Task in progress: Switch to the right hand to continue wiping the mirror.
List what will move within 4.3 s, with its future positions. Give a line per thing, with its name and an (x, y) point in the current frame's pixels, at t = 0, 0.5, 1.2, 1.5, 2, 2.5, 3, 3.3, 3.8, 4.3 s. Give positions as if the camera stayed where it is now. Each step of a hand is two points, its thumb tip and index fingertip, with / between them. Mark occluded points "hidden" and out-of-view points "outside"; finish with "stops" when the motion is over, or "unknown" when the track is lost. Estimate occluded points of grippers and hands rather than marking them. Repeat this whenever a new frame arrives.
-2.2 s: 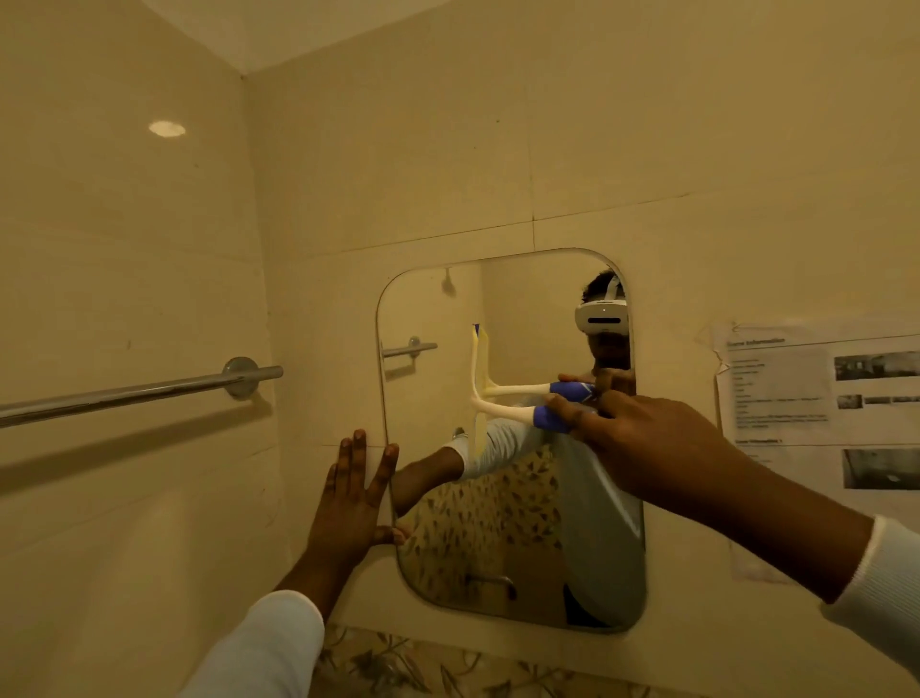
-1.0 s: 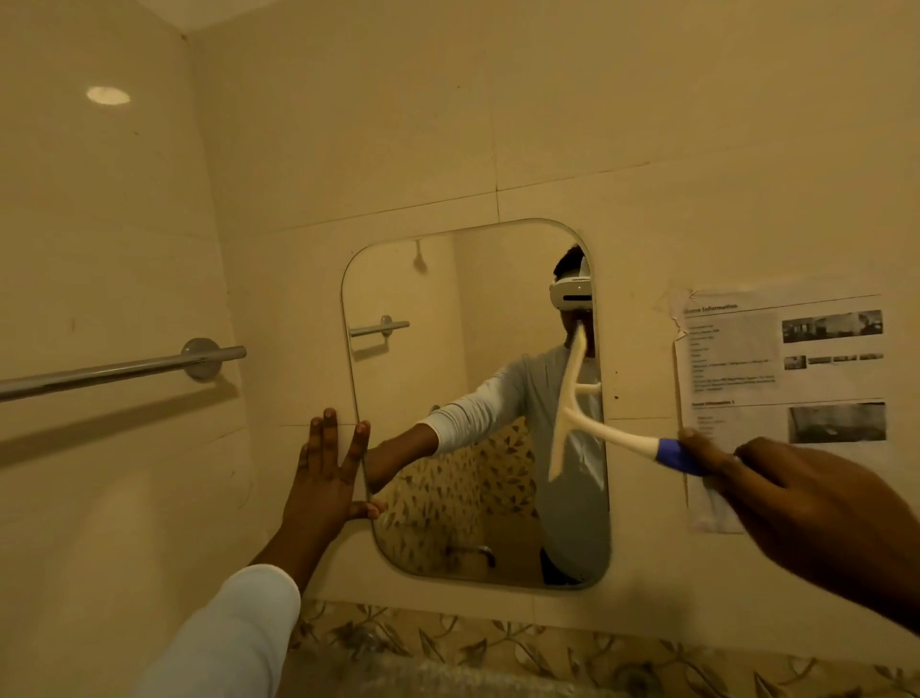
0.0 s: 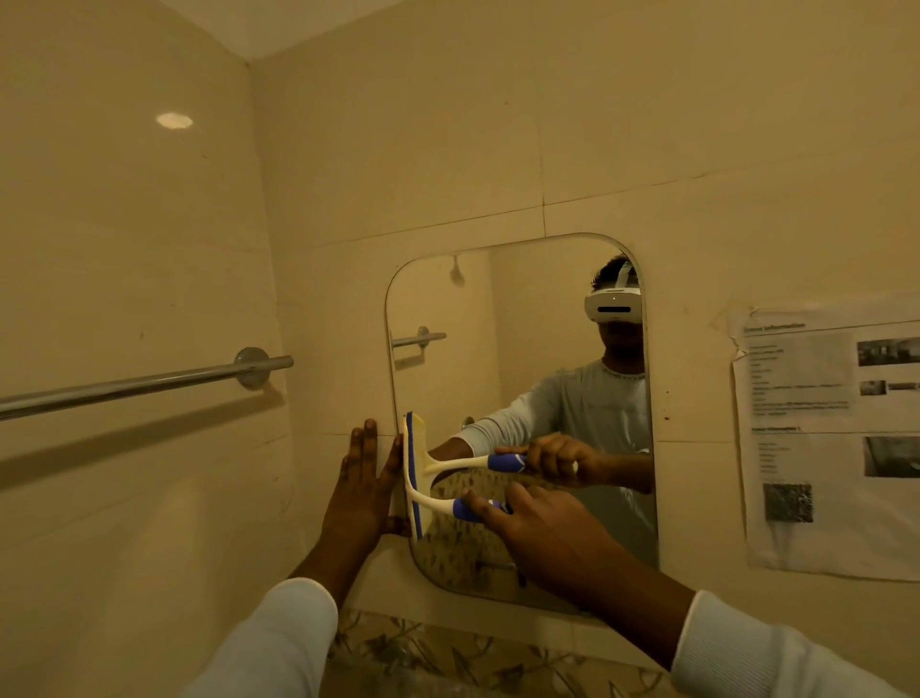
white squeegee with blue grip: (428, 502) (489, 518) (623, 530) (684, 540) (555, 583) (433, 576) (436, 573) (446, 575) (546, 605) (648, 627)
right hand: (495, 530)/(458, 480) (612, 630)/(550, 536) (807, 692)/(724, 556) outside/(802, 541) (671, 694)/(660, 612) (504, 644)/(502, 601) (507, 636)/(501, 584) (520, 647)/(512, 589) outside/(635, 648) outside/(771, 682)

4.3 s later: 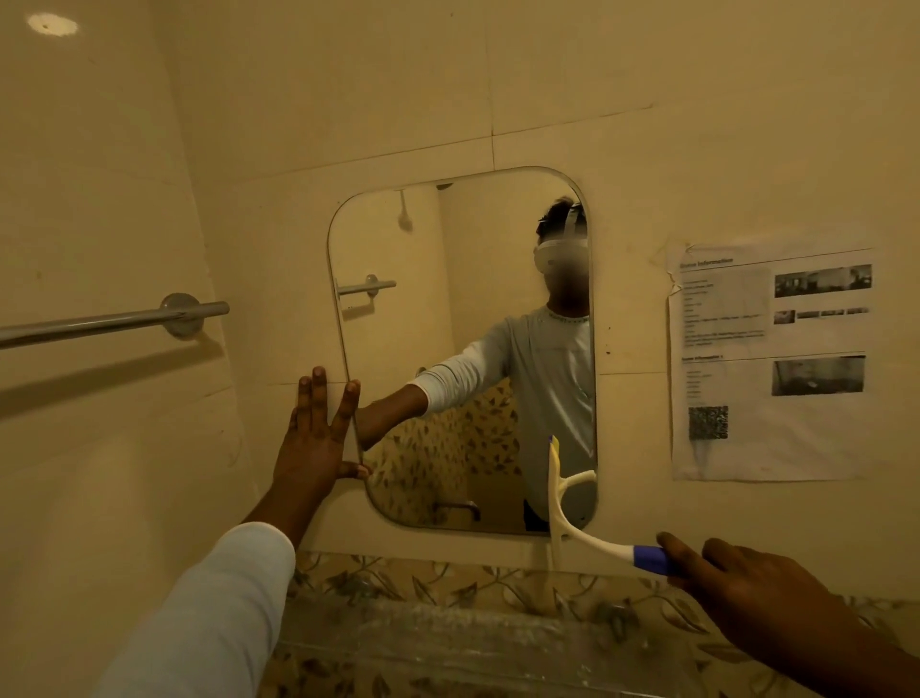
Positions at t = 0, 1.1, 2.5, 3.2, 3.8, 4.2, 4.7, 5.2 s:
white squeegee with blue grip: (586, 538) (456, 338) (428, 260) (540, 253) (633, 269) (620, 275) (504, 219) (520, 324)
right hand: (725, 677)/(686, 571) (529, 386)/(515, 323) (496, 271)/(467, 223) (631, 278)/(602, 220) (748, 312)/(715, 249) (653, 361)/(657, 340) (497, 273)/(492, 289) (513, 383)/(503, 382)

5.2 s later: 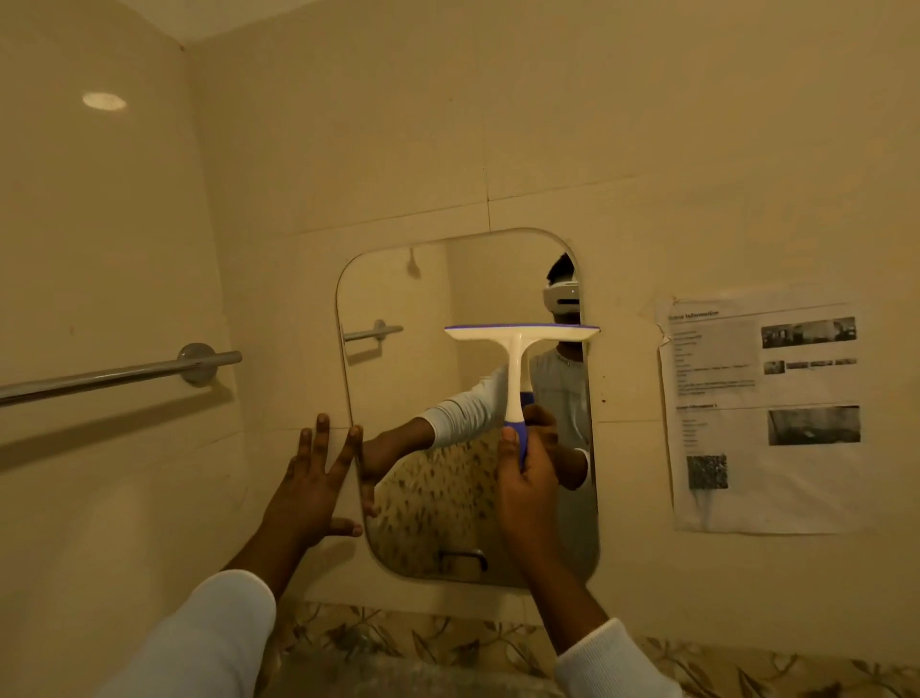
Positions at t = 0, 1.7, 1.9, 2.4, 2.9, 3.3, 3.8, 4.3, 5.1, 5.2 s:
white squeegee with blue grip: (515, 374) (486, 460) (440, 308) (437, 314) (453, 452) (467, 530) hidden hidden (368, 359) (371, 382)
right hand: (508, 432)/(499, 430) (479, 517)/(468, 514) (427, 365)/(421, 376) (427, 367)/(425, 377) (444, 508)/(439, 501) (451, 591)/(450, 600) unknown

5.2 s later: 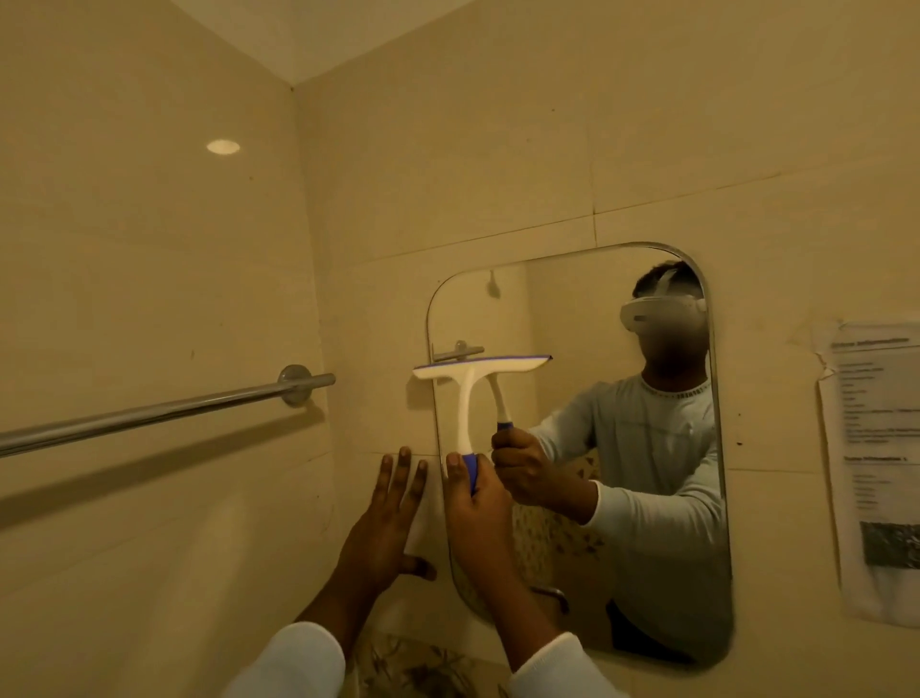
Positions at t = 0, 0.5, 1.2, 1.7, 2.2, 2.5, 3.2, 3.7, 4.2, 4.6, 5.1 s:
white squeegee with blue grip: (463, 409) (497, 519) hidden hidden (527, 354) (512, 312) (548, 542) (513, 447) (472, 339) (473, 302) (536, 304)
right hand: (451, 458)/(446, 470) (481, 570)/(480, 579) unknown

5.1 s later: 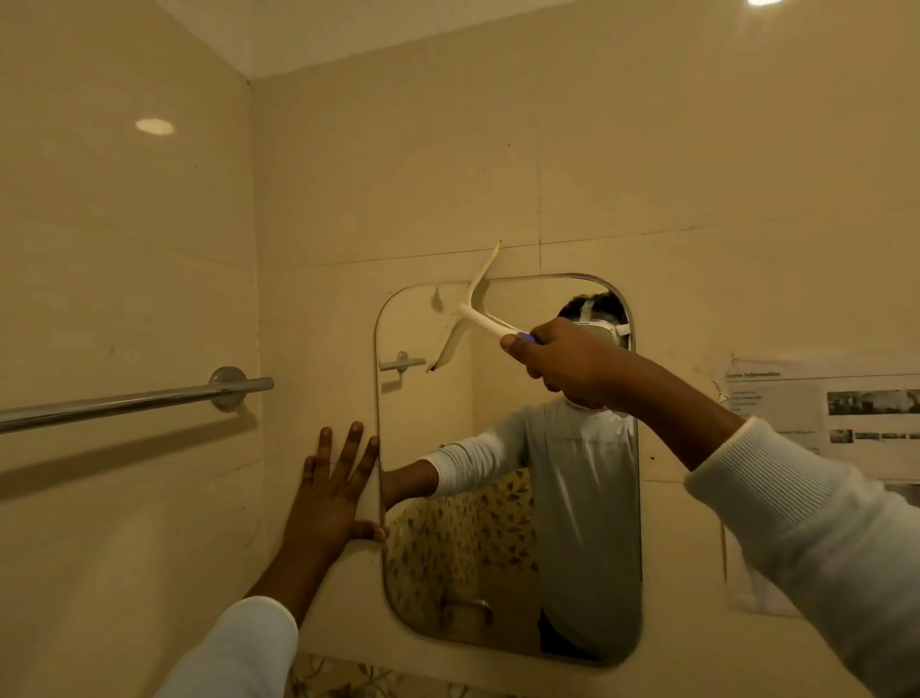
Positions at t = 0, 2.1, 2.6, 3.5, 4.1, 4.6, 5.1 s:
white squeegee with blue grip: (484, 322) (517, 537) (435, 347) (426, 537) (430, 632) (476, 542) (537, 423)
right hand: (503, 335)/(524, 364) (507, 591)/(493, 590) (414, 386)/(410, 405) (407, 588)/(409, 618) (402, 694)/outside unknown

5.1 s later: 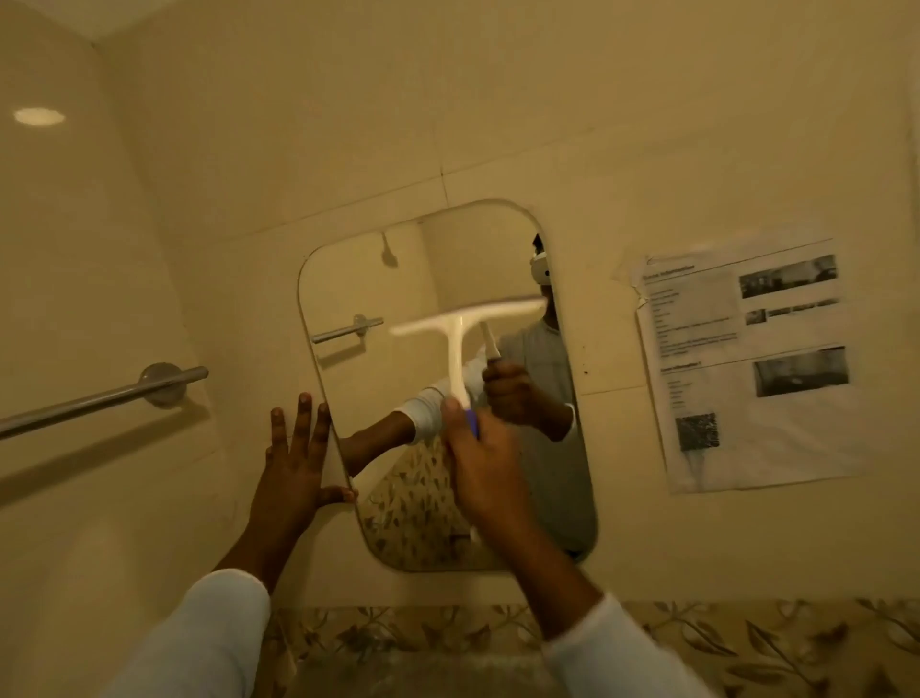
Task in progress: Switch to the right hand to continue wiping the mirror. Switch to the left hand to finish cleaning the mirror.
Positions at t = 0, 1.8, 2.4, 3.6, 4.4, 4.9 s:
white squeegee with blue grip: (456, 360) (406, 380) (406, 283) (381, 403) (409, 499) (417, 561)
left hand: (359, 510)/(321, 411) (446, 466)/(474, 471) (419, 339)/(452, 375) (385, 462)/(420, 496) (405, 565)/(439, 605) (418, 625)/(447, 676)
right hand: (444, 396)/(439, 435) (560, 325)/(552, 363) (573, 248)/(590, 172) stops

